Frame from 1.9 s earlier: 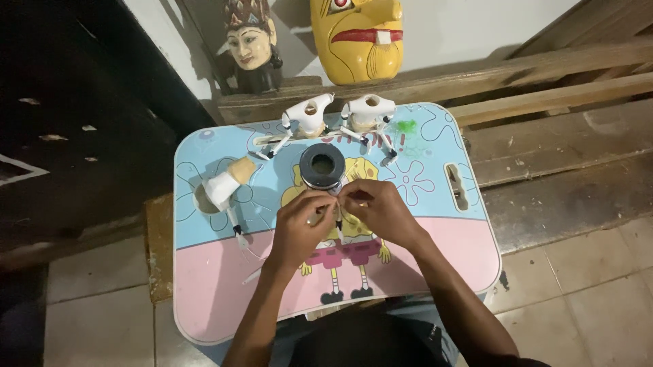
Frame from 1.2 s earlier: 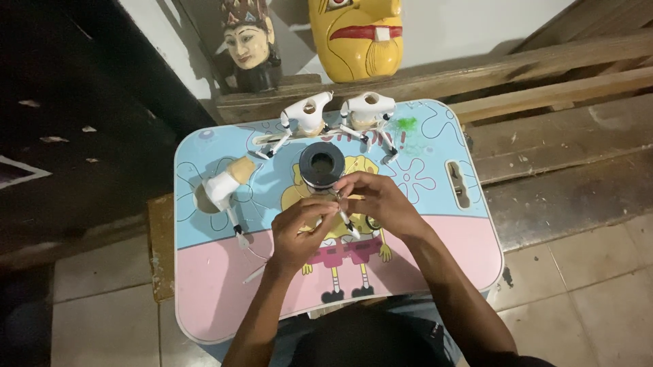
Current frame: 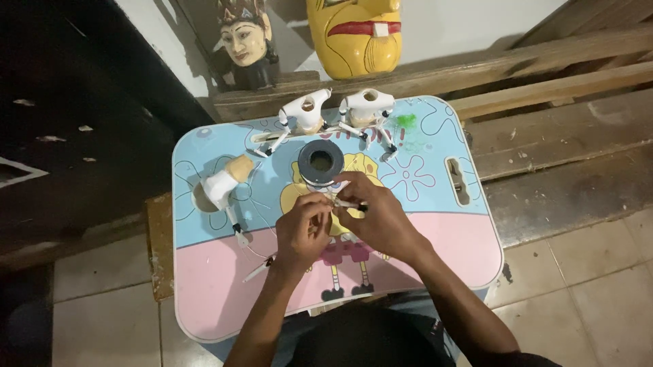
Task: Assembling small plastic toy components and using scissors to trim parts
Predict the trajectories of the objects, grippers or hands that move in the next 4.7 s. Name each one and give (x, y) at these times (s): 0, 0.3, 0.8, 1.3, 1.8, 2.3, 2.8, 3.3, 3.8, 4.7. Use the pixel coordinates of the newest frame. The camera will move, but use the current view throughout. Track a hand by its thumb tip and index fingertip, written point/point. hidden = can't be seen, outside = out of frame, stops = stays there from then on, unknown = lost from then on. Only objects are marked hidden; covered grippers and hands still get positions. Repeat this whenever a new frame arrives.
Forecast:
tied pair of white puppet arms: (350, 206) (344, 202) (334, 189) (333, 192) (326, 199) (327, 201) (331, 211) (331, 206) (331, 204) (328, 199)
left hand: (327, 207)/(329, 208) (331, 208)/(328, 204) (323, 201)/(315, 198) (330, 208)/(322, 204) (325, 221)/(323, 209) (327, 213)/(327, 204) (334, 225)/(329, 208) (335, 220)/(331, 205) (334, 218)/(327, 204) (324, 208)/(318, 196)
right hand: (340, 212)/(334, 181) (342, 204)/(338, 199) (344, 199)/(341, 189) (337, 208)/(336, 195) (344, 207)/(338, 208) (334, 213)/(333, 202) (336, 218)/(336, 215) (345, 207)/(345, 214) (346, 213)/(340, 213) (340, 219)/(336, 219)

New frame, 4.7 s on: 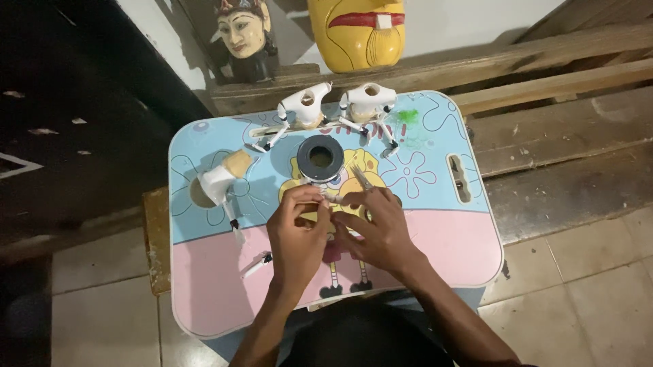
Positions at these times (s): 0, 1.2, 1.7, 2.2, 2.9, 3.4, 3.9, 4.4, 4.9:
tied pair of white puppet arms: (326, 198) (328, 199) (328, 198) (331, 199) (340, 222) (342, 237) (357, 252) (340, 238) (346, 246)
left hand: (323, 206)/(317, 194) (326, 206)/(316, 192) (332, 202)/(318, 193) (326, 206)/(321, 191) (319, 216)/(319, 213) (337, 223)/(322, 234) (340, 236)/(322, 250) (344, 230)/(324, 247) (342, 233)/(317, 234)
right hand: (339, 217)/(335, 218) (341, 217)/(338, 215) (328, 219)/(335, 208) (330, 218)/(329, 217) (329, 220)/(330, 219) (344, 222)/(341, 219) (346, 225)/(342, 231) (349, 222)/(345, 221) (353, 231)/(347, 230)

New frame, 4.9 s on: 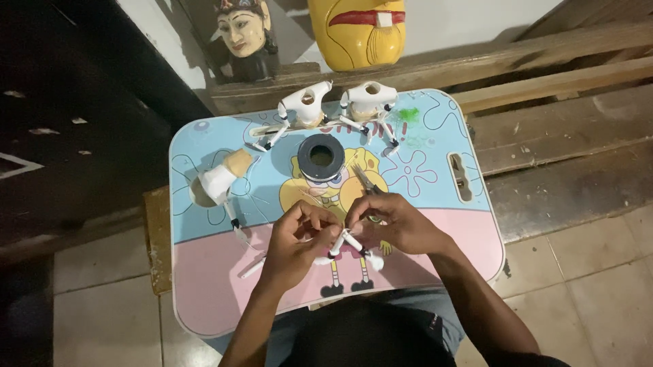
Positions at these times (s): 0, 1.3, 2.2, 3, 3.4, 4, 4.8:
tied pair of white puppet arms: (347, 245) (337, 189) hidden (352, 231) (359, 233) (359, 244) (350, 217)
left hand: (342, 231)/(318, 232) (331, 189)/(321, 186) (328, 199)/(329, 203) (338, 208)/(322, 234) (343, 214)/(324, 236) (350, 225)/(332, 215) (337, 215)/(317, 216)
right hand: (353, 229)/(348, 228) (342, 200)/(336, 202) (343, 200)/(339, 199) (345, 206)/(340, 207) (343, 214)/(335, 192) (350, 224)/(342, 201) (341, 221)/(339, 209)

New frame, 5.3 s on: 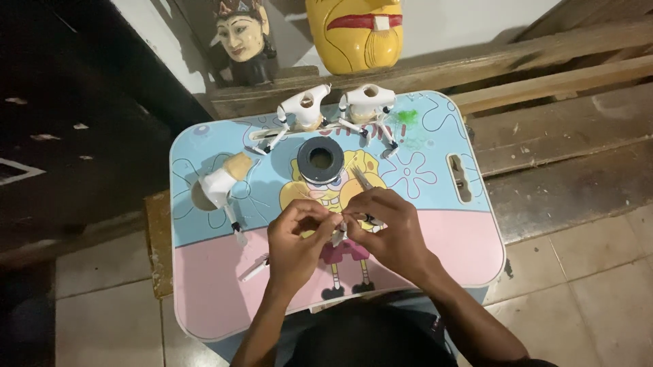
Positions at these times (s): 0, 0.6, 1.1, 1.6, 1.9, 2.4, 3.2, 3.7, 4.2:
tied pair of white puppet arms: (341, 232) (343, 239) (345, 245) (348, 251) (350, 251) (349, 250) (338, 218) (320, 206) (325, 202)
black and green scissors: (368, 190) (368, 190) (368, 190) (368, 190) (368, 190) (368, 190) (368, 190) (375, 202) (376, 221)
left hand: (337, 220)/(324, 215) (340, 219)/(338, 213) (342, 221)/(339, 213) (334, 222)/(340, 223) (325, 221)/(329, 223) (309, 223)/(310, 210) (326, 210)/(329, 208) (312, 199)/(314, 198) (307, 198)/(310, 196)
right hand: (341, 218)/(346, 215) (349, 211)/(350, 218) (345, 214)/(349, 224) (347, 224)/(341, 222) (350, 225)/(344, 223) (348, 219)/(345, 223) (367, 200)/(364, 185) (379, 222)/(392, 205) (377, 232)/(359, 208)

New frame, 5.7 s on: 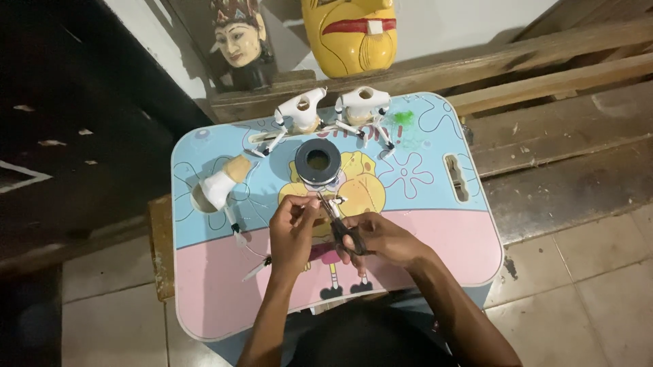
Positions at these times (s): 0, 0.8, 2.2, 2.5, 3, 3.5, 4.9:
tied pair of white puppet arms: (333, 204) (328, 221) stops
black and green scissors: (341, 227) (371, 217) (349, 227) (348, 227) (349, 228) (348, 229) (374, 188)
left hand: (314, 200)/(314, 203) (290, 205)/(295, 193) (316, 211)/(319, 209) (319, 211)/(321, 209) (319, 209)/(323, 207) (321, 209)/(324, 207) (300, 190)/(298, 201)
right hand: (339, 237)/(335, 244) (373, 228)/(364, 231) (358, 238)/(355, 217) (355, 239)/(353, 218) (360, 239)/(354, 223) (354, 242)/(351, 222) (378, 202)/(383, 208)

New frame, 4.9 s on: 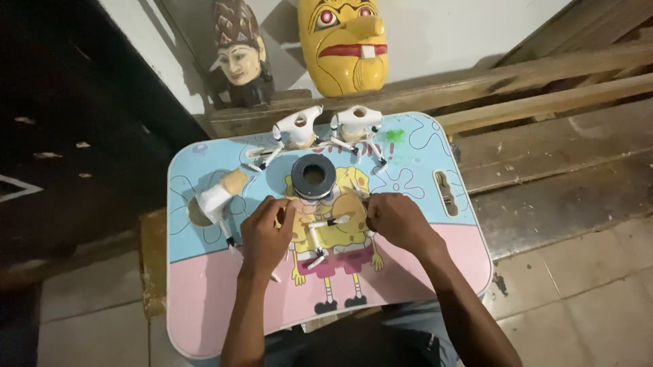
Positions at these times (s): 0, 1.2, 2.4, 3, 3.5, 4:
tied pair of white puppet arms: (319, 233) (373, 173) (359, 191) stops
white puppet arm with black joint: (230, 241) (230, 241) hidden (237, 233) (306, 225) (306, 225)
white puppet arm with black joint: (276, 277) (276, 277) (276, 277) (276, 277) (271, 279) (319, 259)
left hand: (295, 202)/(293, 213) (299, 209)/(296, 210) (270, 203)/(266, 211) (243, 245)/(233, 244) (260, 280)/(258, 275) (296, 243)/(293, 235)
right hand: (371, 216)/(375, 221) (394, 172)/(387, 166) (359, 199)/(360, 199) (358, 202)/(361, 202) (358, 204)/(360, 201) (358, 198)/(362, 199)

